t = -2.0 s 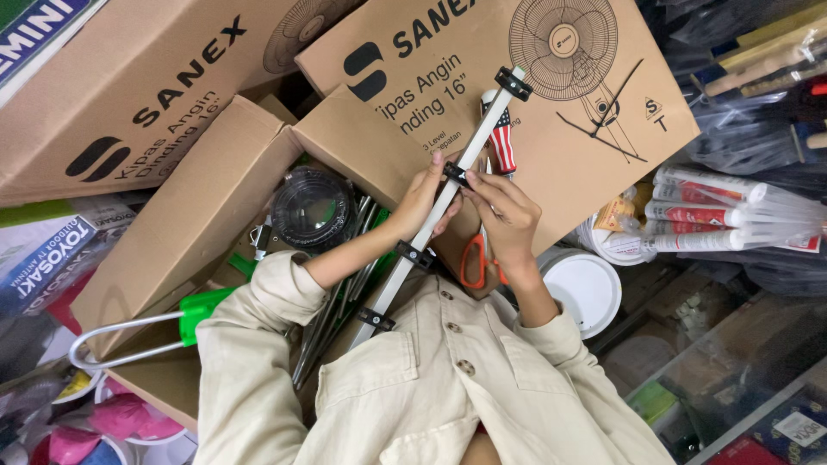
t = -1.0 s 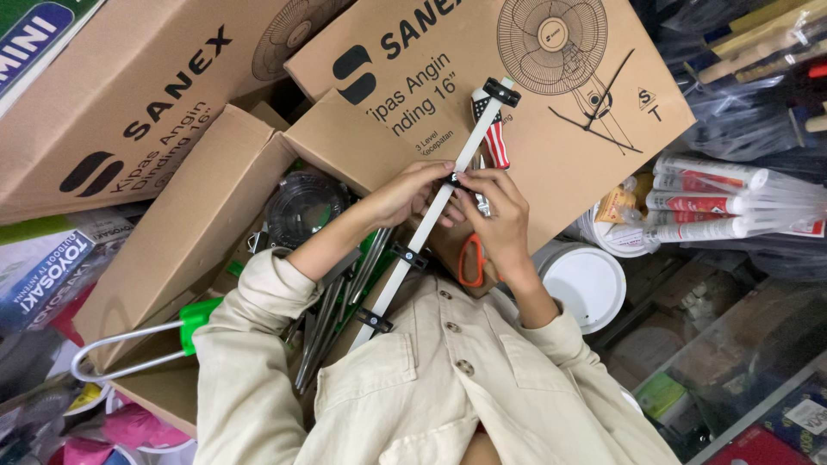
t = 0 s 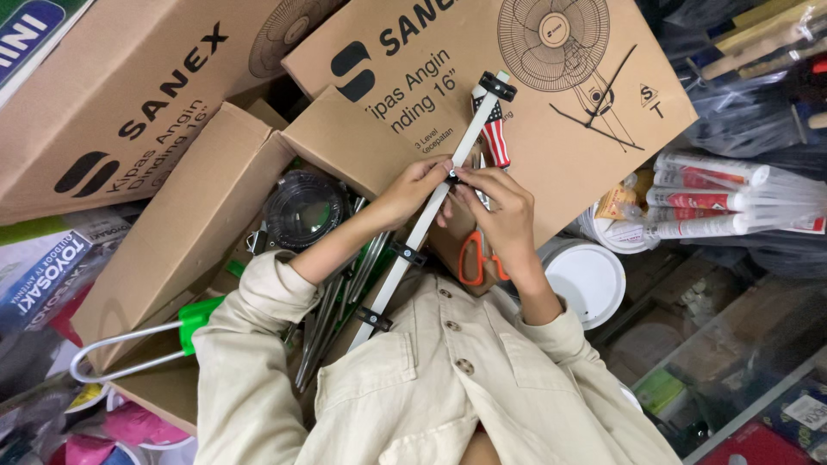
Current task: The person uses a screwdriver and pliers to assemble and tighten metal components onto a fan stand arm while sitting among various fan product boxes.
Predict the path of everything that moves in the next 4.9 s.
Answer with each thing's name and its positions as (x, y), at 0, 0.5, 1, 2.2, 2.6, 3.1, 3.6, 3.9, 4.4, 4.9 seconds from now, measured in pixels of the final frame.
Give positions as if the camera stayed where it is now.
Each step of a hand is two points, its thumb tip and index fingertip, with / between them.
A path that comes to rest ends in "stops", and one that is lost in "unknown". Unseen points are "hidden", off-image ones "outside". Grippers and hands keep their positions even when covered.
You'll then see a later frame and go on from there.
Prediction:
American flag pattern screwdriver: (496, 139) (496, 139) (496, 139) (646, 140) (560, 124) (510, 141) (532, 183) (541, 152) (523, 151) (548, 149)
left hand: (448, 163)/(467, 172) (448, 164)/(461, 178) (444, 160)/(464, 175) (445, 160)/(458, 175) (444, 161)/(459, 171) (446, 165)/(459, 166) (448, 161)/(459, 175) (443, 158)/(454, 183) (443, 156)/(460, 167) (441, 152)/(451, 180)
right hand: (464, 189)/(462, 171) (463, 189)/(464, 171) (458, 189)/(465, 177) (615, 128)/(642, 108) (526, 135)/(552, 98) (563, 179)/(488, 139) (516, 199)/(513, 179) (551, 194)/(528, 180) (544, 198)/(521, 186) (566, 166)/(534, 142)

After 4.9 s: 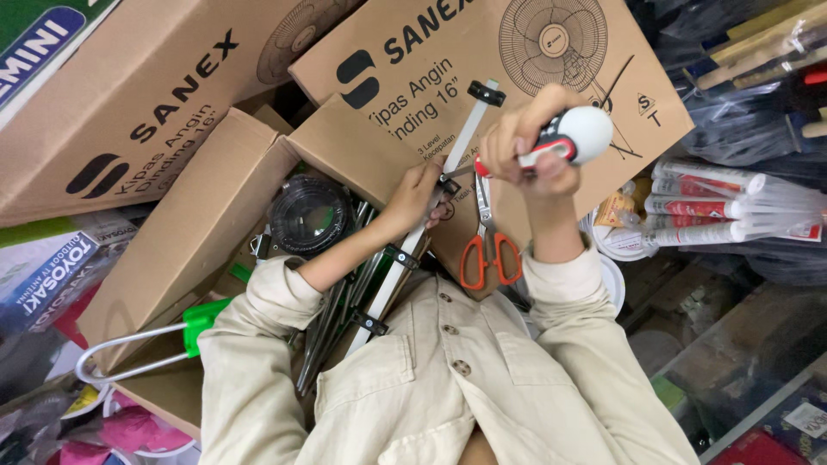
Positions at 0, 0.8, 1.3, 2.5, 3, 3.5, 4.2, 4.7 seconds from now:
American flag pattern screwdriver: (543, 146) (523, 139) (558, 139) (476, 185) (473, 187) (576, 158) (525, 116) (506, 158)
left hand: (440, 157)/(450, 183) (447, 159)/(459, 167) (432, 151)/(446, 178) (438, 166)/(459, 176) (437, 172)/(456, 177) (434, 173)/(451, 183) (436, 171)/(451, 181) (432, 166)/(449, 177)
right hand: (560, 162)/(529, 141) (509, 159)/(500, 140) (575, 135)/(561, 113) (447, 190)/(465, 165) (444, 188)/(462, 168) (613, 157)/(602, 121) (565, 129)/(546, 80) (469, 189)/(482, 161)

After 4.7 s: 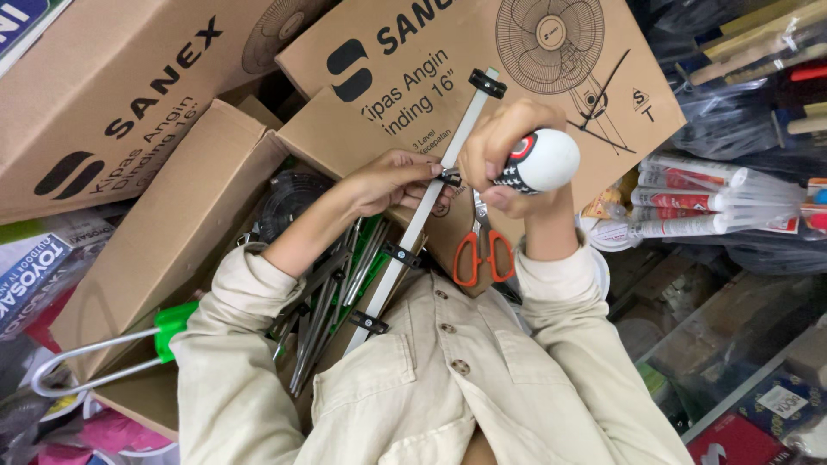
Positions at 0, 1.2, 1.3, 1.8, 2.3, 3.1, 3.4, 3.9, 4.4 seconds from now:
American flag pattern screwdriver: (527, 165) (535, 175) (540, 173) (539, 174) (553, 169) (561, 185) (557, 168) (549, 215) (550, 166)
left hand: (434, 165)/(451, 176) (449, 194)/(455, 185) (444, 193)/(455, 186) (440, 190)/(447, 185) (441, 196)/(451, 188) (441, 190)/(452, 181) (443, 188)/(452, 179) (441, 187)/(449, 177) (441, 172)/(448, 156)
right hand: (486, 196)/(499, 167) (499, 187)/(513, 165) (506, 187)/(516, 164) (506, 176)/(517, 157) (537, 169)/(553, 140) (561, 236)/(543, 205) (526, 188)/(538, 164) (541, 192)/(559, 193) (632, 191)/(530, 169)

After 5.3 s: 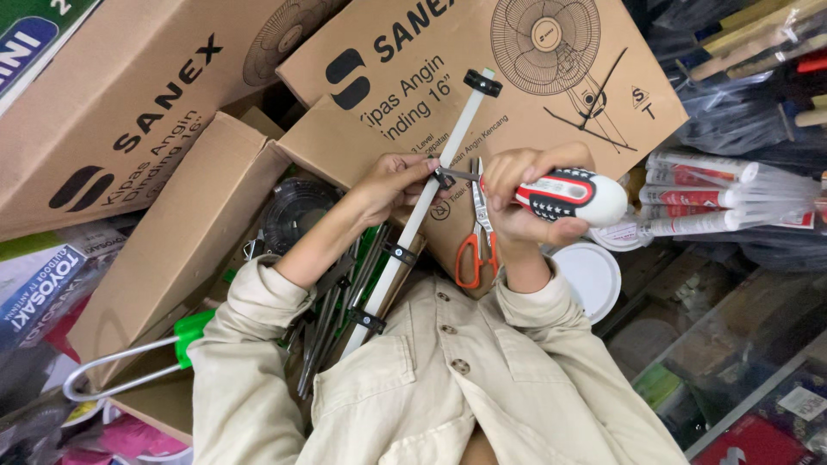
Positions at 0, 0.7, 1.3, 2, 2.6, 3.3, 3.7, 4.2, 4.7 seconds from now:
American flag pattern screwdriver: (545, 194) (502, 125) (491, 136) (498, 132) (498, 132) (498, 132) (498, 132) (492, 146) (637, 152)
black plastic bracket: (442, 176) (442, 158) (442, 160) (448, 166) (442, 174) (443, 173) (445, 167) stops
left hand: (431, 161)/(442, 173) (424, 146)/(433, 162) (422, 140)/(434, 163) (432, 150)/(438, 164) (430, 141)/(430, 163) (432, 151)/(436, 153) (432, 161)/(441, 159) (437, 163)/(445, 150) (438, 164)/(446, 152)
right hand: (587, 236)/(537, 169) (489, 124)/(509, 111) (501, 110)/(504, 94) (465, 161)/(451, 154) (451, 169)/(449, 162) (453, 169)/(449, 159) (504, 131)/(506, 118) (481, 149)/(500, 134) (632, 157)/(591, 146)

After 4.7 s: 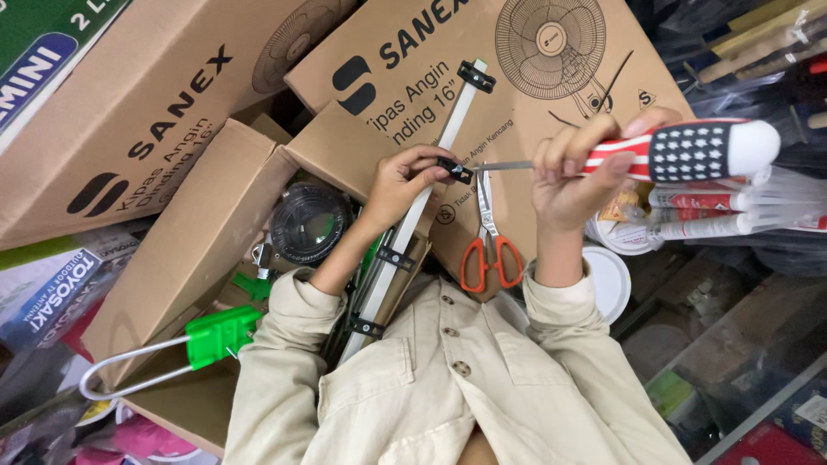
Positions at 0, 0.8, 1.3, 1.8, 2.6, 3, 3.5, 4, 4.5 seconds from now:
American flag pattern screwdriver: (633, 156) (579, 127) (582, 143) (584, 145) (586, 99) (590, 152) (597, 176) (605, 108) (598, 120)
black plastic bracket: (454, 169) (455, 169) (454, 161) (442, 160) (444, 161) (436, 160) (449, 167) (447, 162) (441, 163)
right hand: (633, 161)/(592, 150) (666, 143)/(622, 79) (665, 122)/(637, 113) (640, 130)/(643, 121) (620, 117)/(618, 112) (622, 138)/(610, 140) (684, 226)/(606, 199) (649, 86)/(642, 74) (652, 104)/(642, 79)

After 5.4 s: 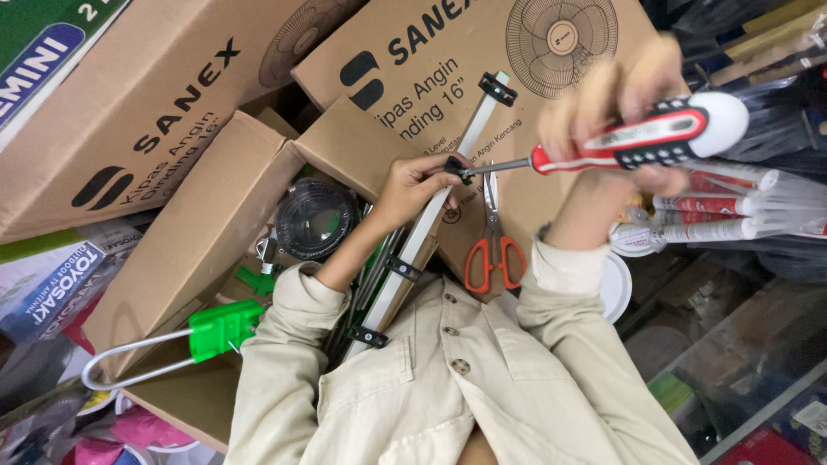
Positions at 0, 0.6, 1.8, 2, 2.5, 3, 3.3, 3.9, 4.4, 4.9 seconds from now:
American flag pattern screwdriver: (620, 145) (634, 156) (476, 151) stops
left hand: (454, 178)/(467, 168) (450, 172)/(463, 166) (444, 173)/(446, 151) (448, 175)/(451, 152) (449, 169)/(460, 158) (444, 159)/(452, 161) (445, 159)/(445, 155) (444, 161)/(440, 155) (429, 145)/(436, 121) (445, 168)/(450, 147)
right hand: (643, 175)/(633, 107) (678, 196)/(666, 180) (498, 128)/(509, 108) (469, 176)/(475, 160) (467, 176)/(471, 162) (461, 168)/(460, 153) (464, 156)/(463, 150) (468, 171)/(467, 148) (459, 183)/(461, 163) (466, 174)/(471, 158)

